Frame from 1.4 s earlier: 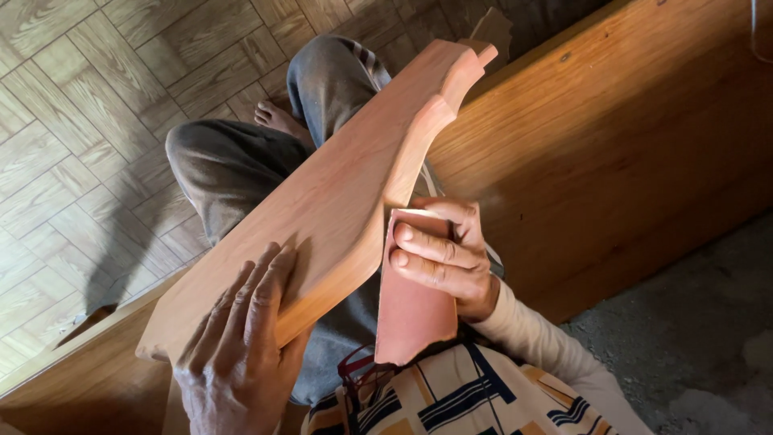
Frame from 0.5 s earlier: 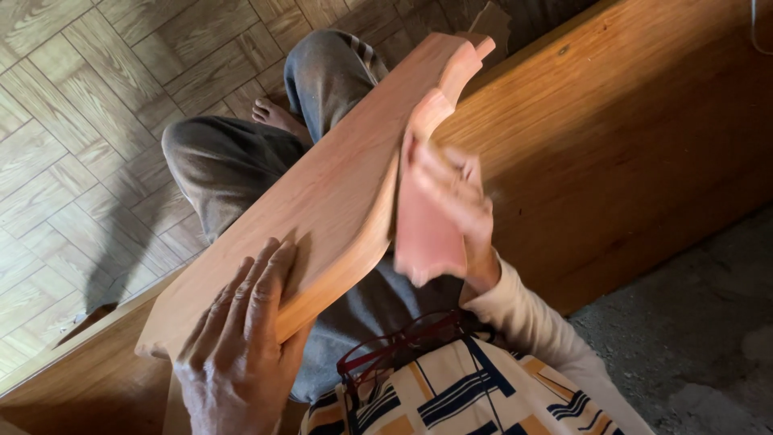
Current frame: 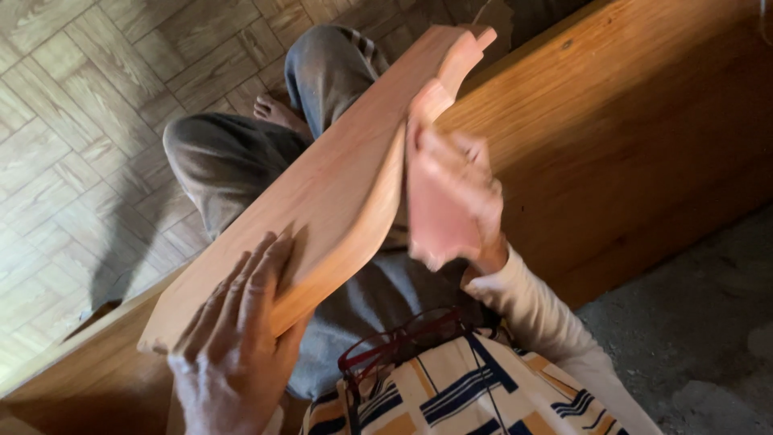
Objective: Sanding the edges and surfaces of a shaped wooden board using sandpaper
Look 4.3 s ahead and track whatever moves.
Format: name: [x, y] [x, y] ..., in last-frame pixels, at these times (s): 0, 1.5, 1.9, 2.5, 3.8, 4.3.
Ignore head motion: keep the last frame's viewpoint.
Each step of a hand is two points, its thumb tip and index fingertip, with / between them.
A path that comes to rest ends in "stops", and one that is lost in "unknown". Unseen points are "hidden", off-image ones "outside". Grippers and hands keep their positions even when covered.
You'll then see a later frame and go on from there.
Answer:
shaped wooden board: [326, 203] [321, 173] [316, 174] [309, 158] [286, 132] [267, 122]
folded pink sandpaper: [437, 205] [409, 192] [386, 225] [366, 220] [384, 146] [324, 189]
left hand: [311, 282]/[284, 240] [277, 252]/[237, 206] [272, 241]/[229, 201] [267, 230]/[222, 197] [245, 212]/[186, 189] [235, 210]/[178, 179]
right hand: [410, 225]/[421, 164] [377, 175]/[396, 145] [366, 190]/[368, 170] [355, 188]/[349, 172] [378, 119]/[392, 83] [317, 147]/[331, 120]

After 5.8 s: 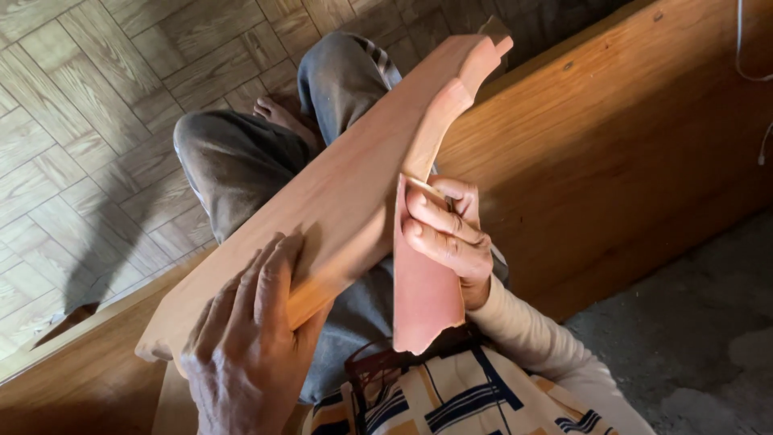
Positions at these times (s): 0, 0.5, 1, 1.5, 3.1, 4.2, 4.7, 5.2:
shaped wooden board: [332, 211] [332, 205] [328, 202] [324, 205] [310, 196] [282, 273] [339, 175] [364, 164]
folded pink sandpaper: [425, 272] [436, 285] [444, 279] [539, 180] [353, 3] [175, 149] outside outside
left hand: [329, 270]/[295, 232] [329, 265]/[295, 228] [323, 257]/[295, 228] [319, 264]/[295, 228] [283, 270]/[238, 220] [308, 299]/[273, 282] [321, 290]/[267, 261] [332, 286]/[288, 245]
right hand: [410, 237]/[408, 225] [423, 242]/[426, 221] [433, 240]/[425, 219] [503, 134]/[486, 141] [337, 25]/outside [175, 126]/outside outside outside

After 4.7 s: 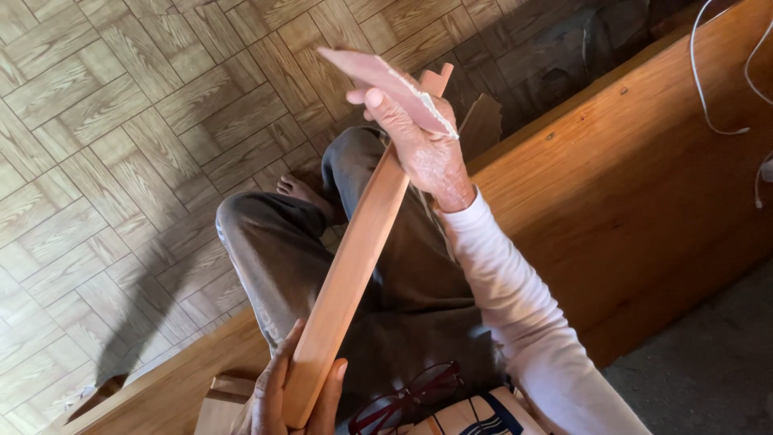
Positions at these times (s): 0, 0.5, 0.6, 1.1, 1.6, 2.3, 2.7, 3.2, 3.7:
shaped wooden board: [356, 260] [376, 251] [380, 247] [385, 231] stops
folded pink sandpaper: [389, 87] [436, 72] [449, 74] [472, 202] [446, 213] [453, 232] [455, 211] [458, 203] [451, 229]
left hand: [345, 359]/[300, 336] [354, 356]/[318, 322] [359, 352]/[323, 311] [359, 345]/[325, 298] [359, 347]/[325, 302] [360, 351]/[327, 307] stops
right hand: [375, 95]/[337, 59] [434, 67]/[434, 29] [435, 77]/[449, 39] [453, 175]/[462, 159] [430, 192]/[433, 172] [439, 256]/[438, 192] [434, 194]/[440, 170] [441, 236]/[444, 168] [426, 252]/[436, 191]

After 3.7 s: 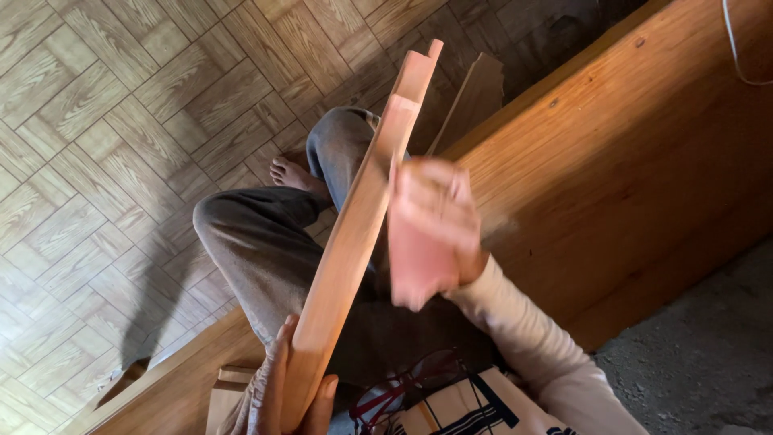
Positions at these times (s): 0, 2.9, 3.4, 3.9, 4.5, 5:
shaped wooden board: [354, 242] [338, 266] [351, 187] [366, 150] [357, 169] [360, 248]
folded pink sandpaper: [420, 242] [366, 98] [369, 9] [512, 91] [519, 100] [471, 62]
left hand: [331, 374]/[294, 327] [340, 353]/[299, 308] [326, 235]/[356, 168] [369, 140]/[345, 175] [354, 196]/[330, 158] [364, 340]/[323, 261]
right hand: [395, 268]/[400, 201] [344, 156]/[347, 111] [351, 33]/[311, 24] [483, 111]/[453, 85] [490, 109]/[465, 84] [458, 66]/[416, 56]

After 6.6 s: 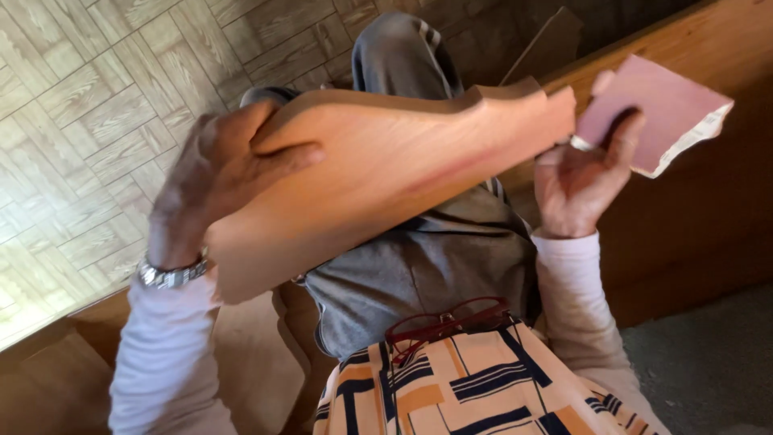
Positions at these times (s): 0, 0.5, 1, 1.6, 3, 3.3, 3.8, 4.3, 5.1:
shaped wooden board: [374, 169] [388, 258] [391, 249] [375, 196] [419, 172] [417, 170] [405, 159] [429, 169] [422, 160]
folded pink sandpaper: [655, 115] [654, 235] [658, 141] [629, 64] [509, 220] [474, 248] [500, 176] [501, 205] [509, 135]
left hand: [318, 155]/[278, 134] [285, 299]/[233, 243] [322, 301]/[245, 258] [371, 254]/[333, 212] [416, 201]/[376, 186] [417, 198]/[375, 184] [315, 224]/[298, 186] [387, 257]/[345, 224] [374, 246]/[329, 218]
right hand: [639, 123]/[620, 85] [691, 221]/[674, 204] [680, 151]/[638, 158] [626, 76]/[605, 54] [508, 203]/[514, 179] [476, 220]/[468, 204] [510, 151]/[504, 131] [488, 165]/[495, 147] [507, 116]/[530, 99]

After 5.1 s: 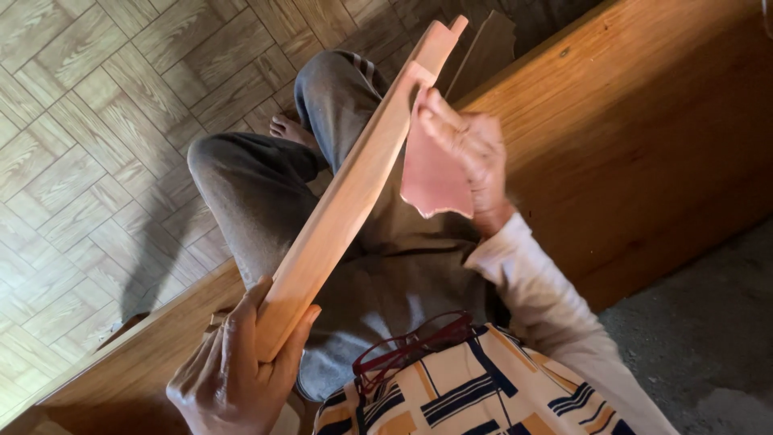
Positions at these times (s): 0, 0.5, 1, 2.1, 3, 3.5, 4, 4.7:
shaped wooden board: [350, 205] [355, 210] [356, 204] [356, 201] [352, 215] [351, 218] [331, 224] [330, 230]
folded pink sandpaper: [435, 163] [448, 174] [427, 246] [451, 151] [449, 231] [471, 195] [616, 93] [625, 53]
left hand: [315, 300]/[262, 283] [330, 305]/[280, 287] [324, 305]/[276, 285] [309, 296]/[263, 283] [314, 304]/[271, 289] [310, 308]/[271, 291] [289, 334]/[260, 299] [283, 344]/[283, 311]
right hand: [432, 144]/[445, 129] [434, 191]/[438, 138] [413, 200]/[411, 193] [458, 125]/[473, 133] [427, 137]/[450, 168] [462, 227]/[451, 144] [552, 75]/[558, 78] [584, 68]/[592, 32]

